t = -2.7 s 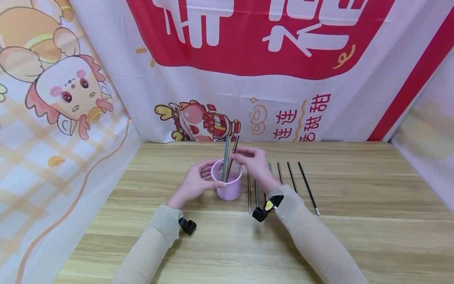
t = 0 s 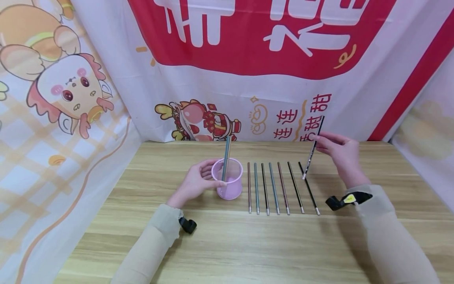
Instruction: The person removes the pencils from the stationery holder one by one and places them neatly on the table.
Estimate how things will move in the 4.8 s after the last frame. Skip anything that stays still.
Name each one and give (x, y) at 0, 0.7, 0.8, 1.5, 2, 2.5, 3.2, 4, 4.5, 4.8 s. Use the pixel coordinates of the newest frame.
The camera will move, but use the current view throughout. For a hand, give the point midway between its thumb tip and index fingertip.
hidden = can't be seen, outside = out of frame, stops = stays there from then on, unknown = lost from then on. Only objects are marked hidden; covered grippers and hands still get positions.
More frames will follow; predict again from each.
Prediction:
black patterned pencil: (314, 148) (322, 170) (322, 175) (322, 187) stops
right hand: (313, 134) (315, 156) (314, 159) (311, 173) (310, 174) (310, 174) (311, 170) (299, 149) (268, 152) (253, 155)

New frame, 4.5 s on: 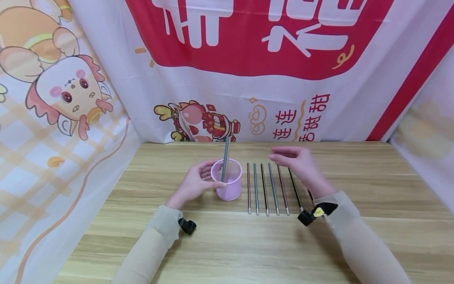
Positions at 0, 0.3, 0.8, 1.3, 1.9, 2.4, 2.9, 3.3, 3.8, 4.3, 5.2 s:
tan wooden pencil: (226, 160) (226, 160) (226, 160) (226, 160) (226, 160) (227, 160) (231, 159) (236, 155) (251, 146) (274, 133) (309, 143)
right hand: (267, 153) (252, 156) (236, 157) (226, 156) (225, 155) (225, 153) (228, 152) (234, 147) (253, 133) (277, 121) (313, 132)

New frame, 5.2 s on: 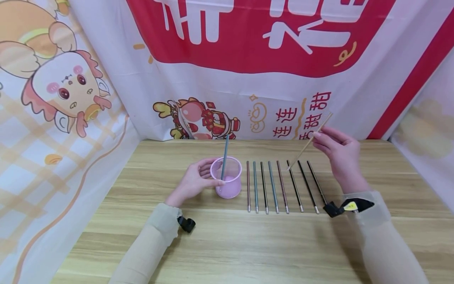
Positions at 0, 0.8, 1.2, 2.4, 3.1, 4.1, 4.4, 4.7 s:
tan wooden pencil: (310, 141) (341, 151) (348, 157) (331, 185) stops
right hand: (313, 130) (345, 140) (350, 145) (320, 171) (319, 171) (327, 148) (320, 138) (298, 137)

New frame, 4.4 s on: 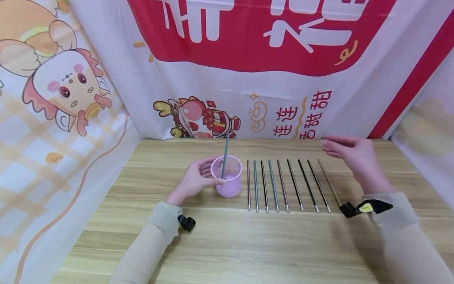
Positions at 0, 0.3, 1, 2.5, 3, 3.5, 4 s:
teal blue pencil: (226, 156) (226, 156) (226, 156) (264, 131) (307, 135) (342, 162) (343, 180)
right hand: (321, 138) (298, 136) (231, 148) (264, 116) (307, 120) (331, 145) (332, 167)

